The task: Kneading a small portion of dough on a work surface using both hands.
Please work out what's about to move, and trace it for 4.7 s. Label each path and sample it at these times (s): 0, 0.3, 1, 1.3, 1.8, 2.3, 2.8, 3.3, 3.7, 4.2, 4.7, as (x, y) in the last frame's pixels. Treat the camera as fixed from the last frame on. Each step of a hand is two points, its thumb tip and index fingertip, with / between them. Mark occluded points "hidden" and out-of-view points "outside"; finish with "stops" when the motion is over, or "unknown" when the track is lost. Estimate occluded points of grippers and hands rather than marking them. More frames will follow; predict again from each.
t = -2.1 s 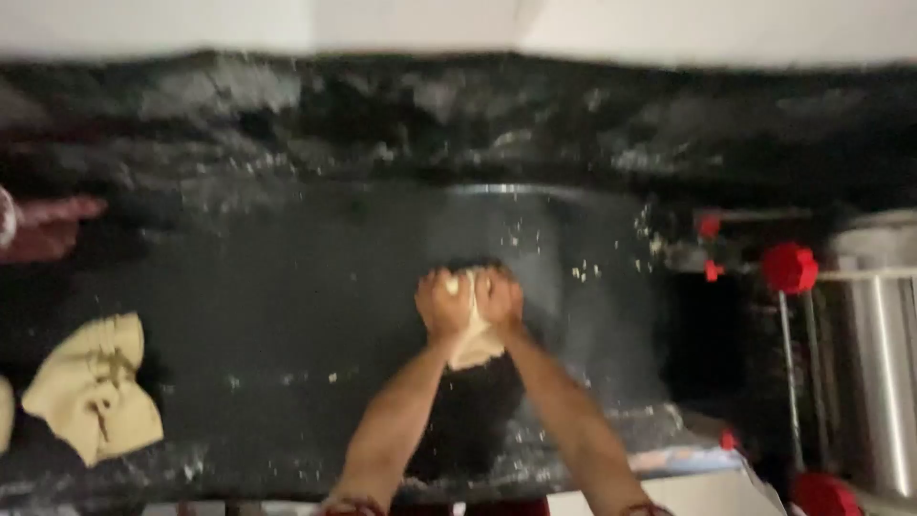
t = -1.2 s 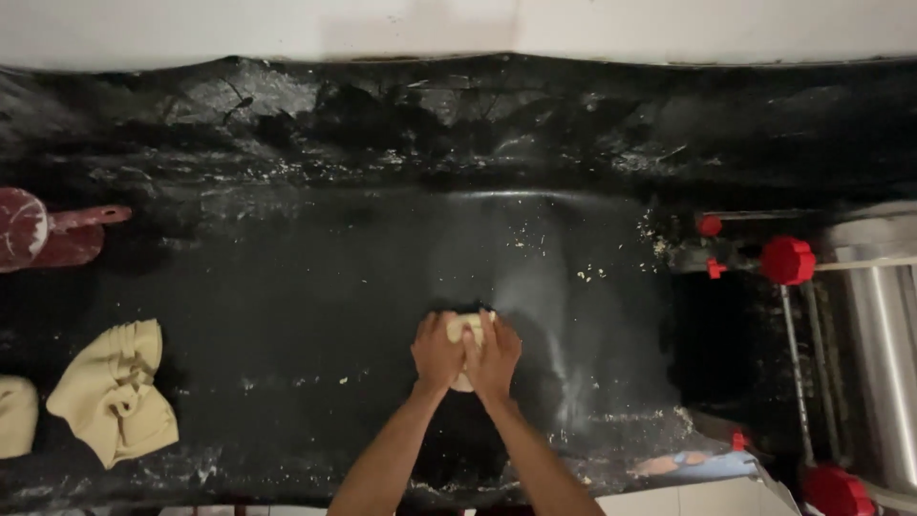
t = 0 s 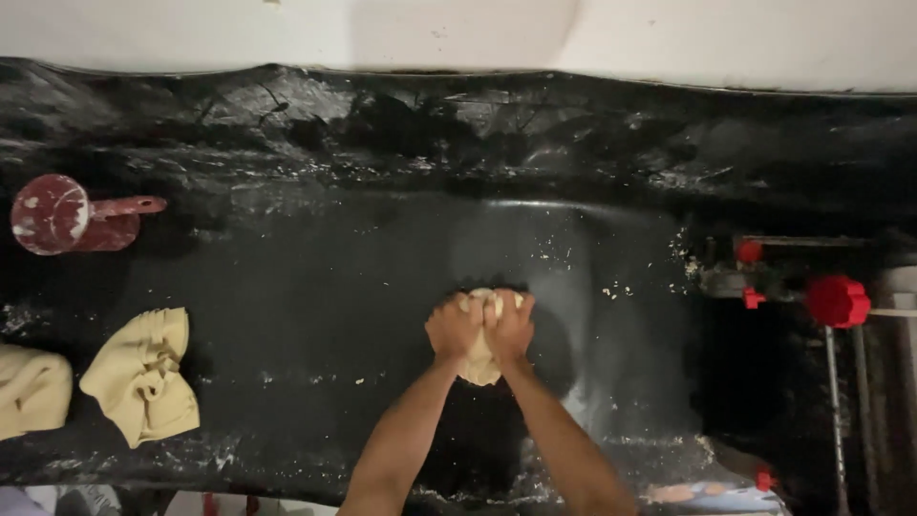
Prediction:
small lump of pale dough: (481, 335) (483, 328) (480, 336) (479, 322) (492, 342) (487, 326) (504, 339) (478, 324) (488, 320) (505, 339) (493, 328)
left hand: (474, 298)/(464, 309) (460, 290)/(460, 292) (496, 301)/(468, 298) (450, 281)/(455, 285) (504, 315)/(487, 295) (463, 274)/(467, 285) (508, 324)/(495, 304) (471, 284)/(465, 297) (468, 295)/(469, 302) (514, 348)/(507, 300) (486, 285)/(478, 290)
right hand: (490, 299)/(499, 293) (492, 283)/(495, 281) (498, 298)/(498, 288) (483, 274)/(487, 280) (476, 386)/(504, 327) (475, 324)/(492, 297) (526, 336)/(520, 320) (489, 281)/(492, 287) (473, 331)/(485, 345) (514, 345)/(535, 318) (485, 288)/(496, 282)

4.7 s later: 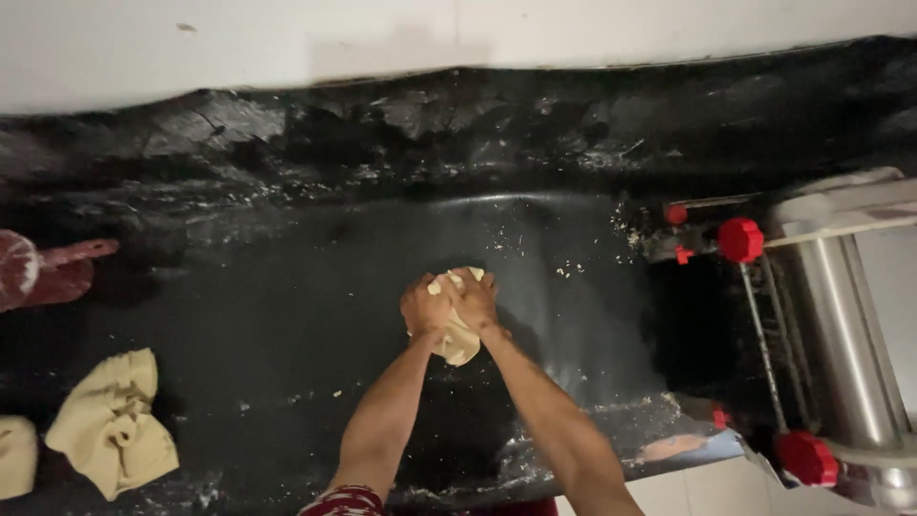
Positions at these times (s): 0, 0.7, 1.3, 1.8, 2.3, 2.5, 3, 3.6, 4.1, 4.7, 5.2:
small lump of pale dough: (456, 318) (466, 325) (444, 311) (470, 335) (457, 320) (462, 318) (497, 331) (489, 324) (476, 348) (492, 314) (495, 345)
left hand: (443, 278)/(437, 284) (455, 299)/(442, 290) (411, 279)/(419, 278) (459, 310)/(440, 297) (436, 283)/(433, 295) (434, 287)/(432, 295) (497, 304)/(484, 298) (493, 280)/(483, 296) (469, 352)/(458, 330) (482, 278)/(476, 299) (472, 326)/(476, 338)
right hand: (441, 281)/(453, 275) (444, 359)/(490, 311) (437, 324)/(445, 282) (474, 349)/(488, 327) (465, 275)/(470, 278) (478, 276)/(476, 273) (519, 320)/(516, 303) (498, 276)/(499, 278) (484, 367)/(481, 356) (496, 272)/(503, 272) (502, 345)/(505, 343)

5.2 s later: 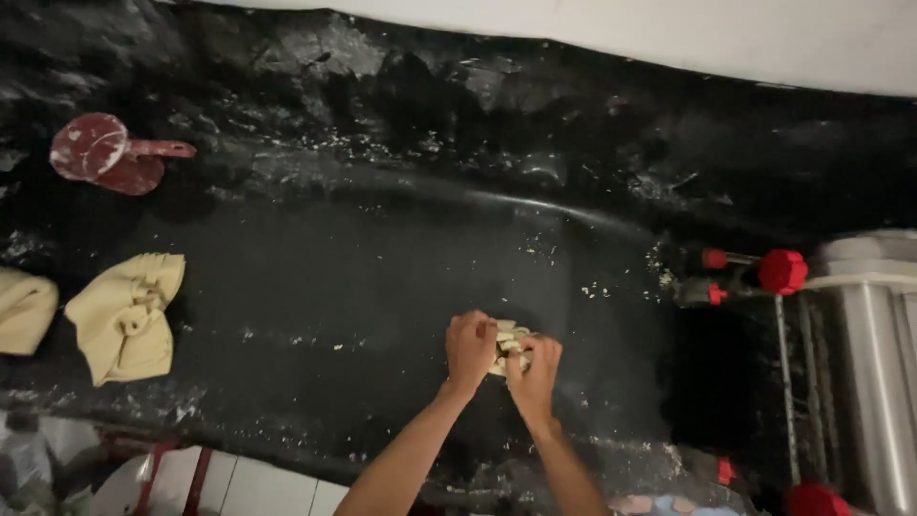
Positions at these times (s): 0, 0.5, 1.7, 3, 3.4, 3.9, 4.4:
small lump of pale dough: (507, 347) (509, 350) (502, 348) (531, 341) (515, 328) (505, 363) (506, 347)
left hand: (490, 322)/(490, 336) (512, 322)/(505, 319) (486, 328)/(488, 318) (542, 319)/(526, 310) (501, 300)/(500, 303) (504, 348)/(484, 319) (498, 303)/(489, 308)
right hand: (515, 350)/(519, 347) (523, 325)/(525, 326) (496, 348)/(510, 322) (555, 308)/(548, 306) (526, 312)/(523, 310) (515, 360)/(525, 338) (519, 301)/(521, 304)

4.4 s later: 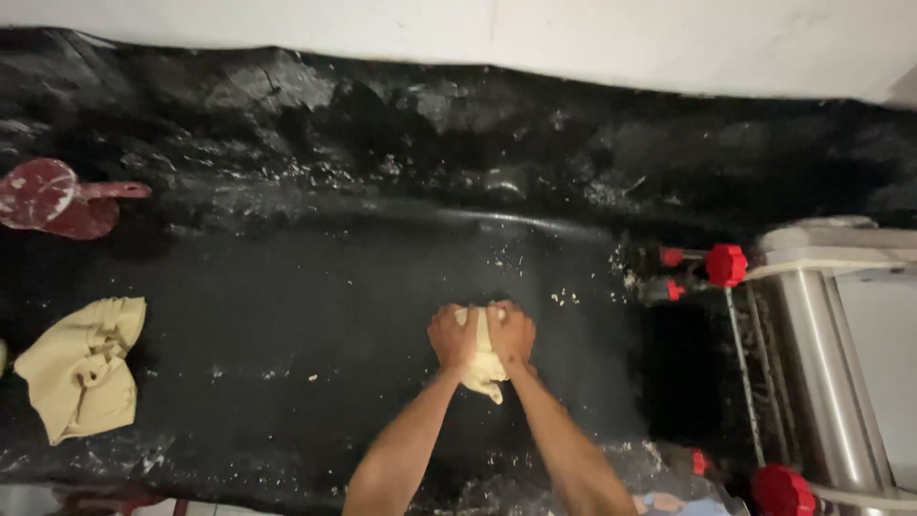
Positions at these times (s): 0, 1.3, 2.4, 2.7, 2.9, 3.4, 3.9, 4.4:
small lump of pale dough: (483, 351) (473, 342) (473, 360) (466, 371) (469, 355) (462, 363) stops
left hand: (472, 308)/(464, 315) (440, 310)/(445, 307) (469, 344)/(461, 318) (464, 368)/(442, 338) (471, 329)/(456, 325) (443, 328)/(441, 336) (464, 350)/(455, 333) (466, 322)/(455, 322)
right hand: (492, 305)/(495, 308) (494, 357)/(488, 328) (483, 342)/(490, 322) (475, 380)/(492, 355) (484, 328)/(485, 314) (466, 338)/(479, 338) (475, 352)/(478, 336) (484, 320)/(482, 322)

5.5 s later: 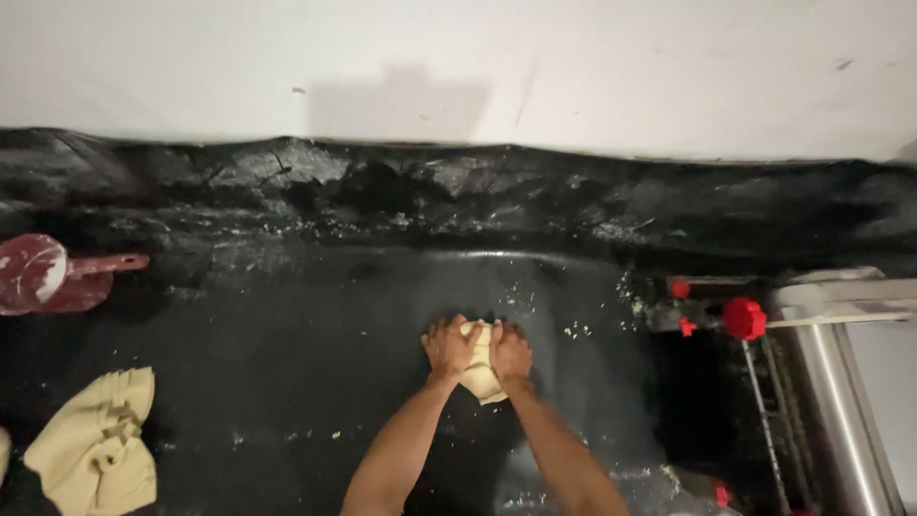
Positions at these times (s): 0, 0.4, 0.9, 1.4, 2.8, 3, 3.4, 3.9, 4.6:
small lump of pale dough: (480, 361) (468, 403) (468, 384) (481, 364) (467, 378) (468, 378) (475, 375) (470, 359) (478, 371)
left hand: (480, 325)/(466, 324) (459, 388)/(450, 375) (460, 334)/(446, 348) (480, 372)/(462, 326) (461, 360)/(450, 337) (458, 358)/(448, 341) (462, 403)/(447, 364) (460, 392)/(467, 330) (466, 408)/(465, 346)
right hand: (498, 323)/(500, 330) (474, 403)/(487, 392) (474, 344)/(479, 338) (470, 391)/(498, 342) (465, 362)/(491, 345) (469, 360)/(491, 347) (475, 408)/(503, 360) (472, 389)/(473, 334) (505, 397)/(487, 364)

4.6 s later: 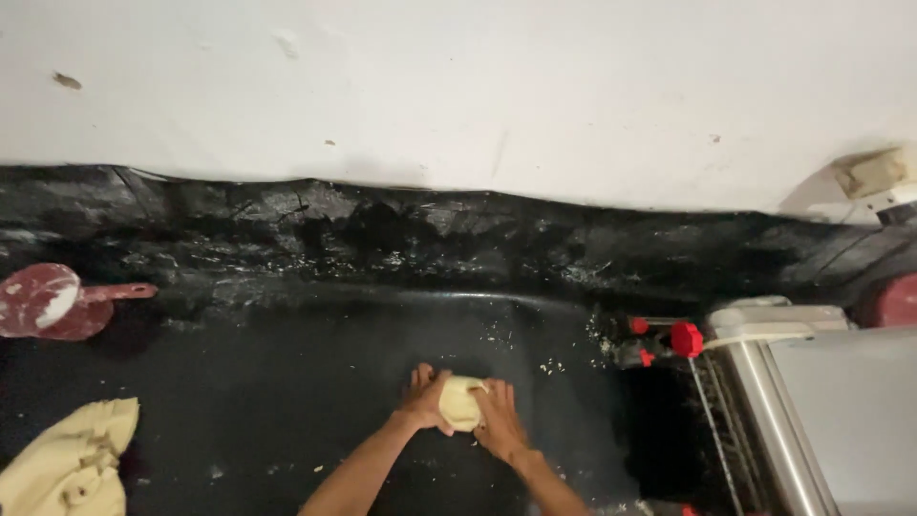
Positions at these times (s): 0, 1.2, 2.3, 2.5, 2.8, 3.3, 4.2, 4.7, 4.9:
left hand: (450, 437)/(449, 378) (462, 424)/(457, 371) (462, 408)/(445, 374) (452, 449)/(459, 384) (457, 441)/(461, 381) (465, 412)/(460, 381) (443, 395)/(434, 370) (453, 450)/(448, 374) (449, 428)/(450, 365)
right hand: (486, 427)/(470, 394) (450, 409)/(452, 377) (440, 385)/(442, 388) (446, 423)/(437, 410) (461, 411)/(455, 409) (479, 363)/(484, 353) (440, 403)/(449, 370) (451, 441)/(466, 371) (447, 424)/(461, 367)

